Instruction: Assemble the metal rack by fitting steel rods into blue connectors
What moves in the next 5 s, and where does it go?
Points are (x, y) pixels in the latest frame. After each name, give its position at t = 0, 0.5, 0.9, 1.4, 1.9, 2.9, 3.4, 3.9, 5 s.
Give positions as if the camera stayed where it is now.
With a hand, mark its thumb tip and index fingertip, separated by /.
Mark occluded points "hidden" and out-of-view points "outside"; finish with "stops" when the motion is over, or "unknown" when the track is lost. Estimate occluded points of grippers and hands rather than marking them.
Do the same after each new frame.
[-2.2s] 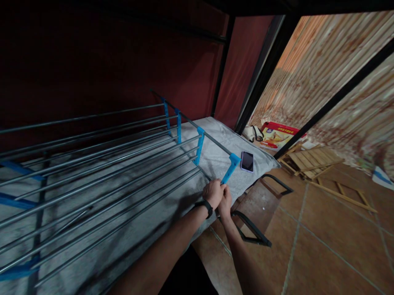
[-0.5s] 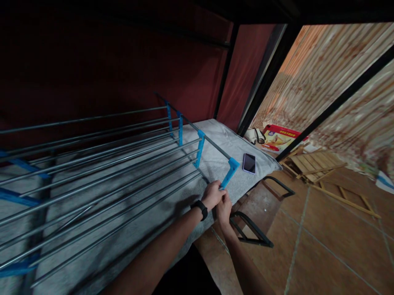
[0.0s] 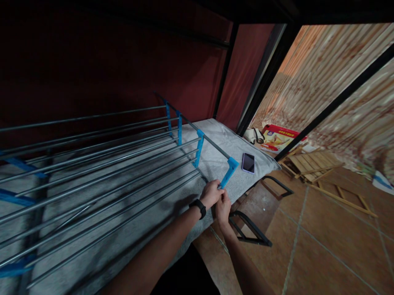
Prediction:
metal rack with blue connectors: (126, 176) (126, 176) (126, 177) (127, 176) (128, 177) (135, 180) (138, 182) (110, 189) (111, 186)
steel rod: hidden hidden hidden hidden hidden hidden (167, 241) (127, 272) (125, 275)

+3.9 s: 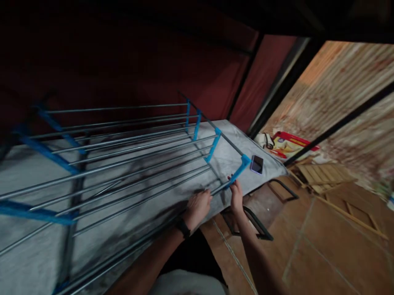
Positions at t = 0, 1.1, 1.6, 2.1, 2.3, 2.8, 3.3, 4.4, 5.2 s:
metal rack with blue connectors: (142, 168) (143, 165) (142, 169) (152, 169) (153, 164) (141, 168) (141, 169) (143, 161) (145, 157)
steel rod: (148, 238) (146, 240) (158, 233) (167, 229) (173, 225) (173, 225) (173, 225) (173, 225) hidden
steel rod: hidden hidden hidden hidden hidden (162, 223) (161, 209) (185, 193) (185, 193)
left hand: (210, 197)/(211, 197) (210, 199)/(211, 198) (210, 200)/(211, 200) (210, 211)/(211, 207) (174, 195)/(176, 196) (158, 206)/(168, 202) (167, 208)/(169, 207) (197, 169)/(199, 165) (207, 165)/(207, 161)
right hand: (233, 185)/(229, 178) (232, 187)/(229, 179) (226, 183)/(229, 181) stops

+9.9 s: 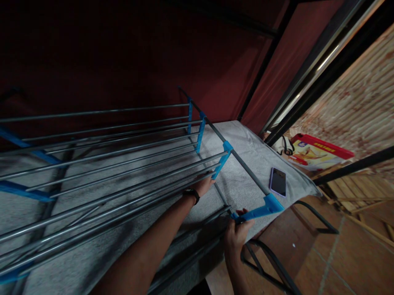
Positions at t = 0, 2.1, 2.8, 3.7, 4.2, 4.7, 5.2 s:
metal rack with blue connectors: (139, 175) (132, 185) (130, 181) (132, 187) (134, 191) (137, 189) (144, 183)
right hand: (234, 219)/(242, 211) (243, 226)/(239, 211) (244, 226)/(239, 216) (244, 228)/(240, 215) (243, 225)/(242, 212) (245, 226)/(243, 210) (244, 245)/(245, 234)

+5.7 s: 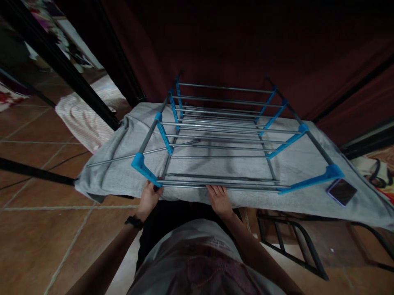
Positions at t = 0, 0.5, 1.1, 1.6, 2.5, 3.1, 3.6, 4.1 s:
metal rack with blue connectors: (223, 138) (225, 140) (223, 140) (217, 140) (215, 136) (214, 135) stops
steel rod: (222, 177) (222, 177) (222, 177) (222, 177) (213, 175) (215, 175) (214, 175) hidden
left hand: (163, 188)/(162, 182) (163, 188)/(163, 182) (165, 187)/(164, 185) (159, 199)/(160, 195) (271, 186)/(273, 185) (280, 185)/(283, 185) (290, 187)/(287, 184) unknown
right hand: (212, 195)/(205, 187) (210, 191)/(204, 187) (209, 191)/(204, 187) (220, 199)/(215, 190) (309, 185)/(286, 179) (308, 185)/(289, 182) stops

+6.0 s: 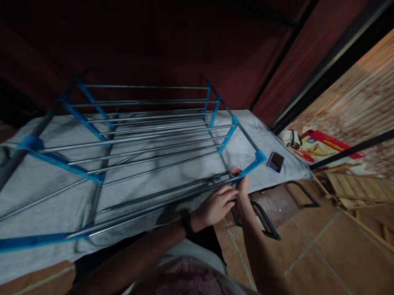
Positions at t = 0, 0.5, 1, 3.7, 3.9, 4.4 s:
metal rack with blue connectors: hidden (170, 146) (162, 145) (165, 148) (165, 146) (159, 145)
left hand: (231, 201)/(238, 194) (50, 264)/(52, 263) (63, 246)/(70, 239) (90, 249)/(109, 227) (84, 251)/(106, 227) (139, 240)/(151, 226)

